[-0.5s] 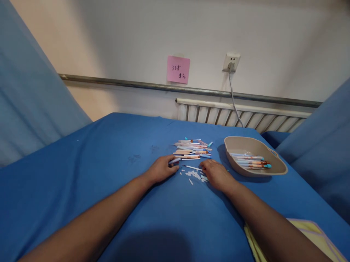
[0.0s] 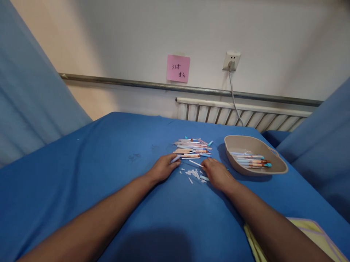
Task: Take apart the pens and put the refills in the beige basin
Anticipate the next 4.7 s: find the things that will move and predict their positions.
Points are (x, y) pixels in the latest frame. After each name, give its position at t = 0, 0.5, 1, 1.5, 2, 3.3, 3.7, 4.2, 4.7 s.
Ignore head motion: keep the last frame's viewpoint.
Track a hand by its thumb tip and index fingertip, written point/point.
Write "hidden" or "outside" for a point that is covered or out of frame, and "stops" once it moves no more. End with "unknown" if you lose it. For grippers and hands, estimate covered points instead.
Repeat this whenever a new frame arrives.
pale lavender pen barrel: (176, 159) (173, 158) (174, 160) (176, 162) (176, 162) (186, 172) (188, 175) (189, 164) (188, 167)
thin white pen refill: (197, 164) (195, 165) (194, 166) (192, 168) (193, 167) (194, 171) hidden hidden hidden
light blue pen cap: (205, 178) (205, 178) (205, 178) (205, 178) hidden hidden hidden (205, 180) (203, 163)
left hand: (181, 164)/(181, 164) (180, 163)/(180, 163) (181, 164)/(181, 165) (183, 166)/(183, 169) (185, 169)/(186, 161) (187, 173)/(189, 175) (192, 176)/(192, 182) (188, 170)/(190, 170) (187, 172)/(190, 171)
right hand: (204, 168)/(202, 169) (202, 168)/(200, 169) (201, 169)/(199, 170) (200, 170)/(199, 172) (200, 170)/(198, 172) (199, 172)/(194, 171) (195, 178)/(188, 163) (211, 183)/(208, 180) (208, 165)/(205, 165)

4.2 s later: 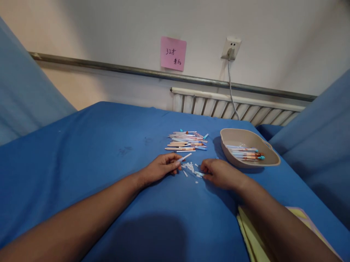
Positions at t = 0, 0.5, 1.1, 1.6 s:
pale lavender pen barrel: (184, 158) (183, 161) (181, 167) (181, 172)
light blue pen cap: (200, 174) (198, 156) (190, 166) (193, 170)
left hand: (183, 164)/(184, 163) (181, 166)/(185, 165) (183, 170)/(189, 167) (185, 174)/(190, 174)
right hand: (206, 176)/(203, 173) (203, 158)/(199, 158) (195, 166)/(190, 166) (191, 173)/(188, 172)

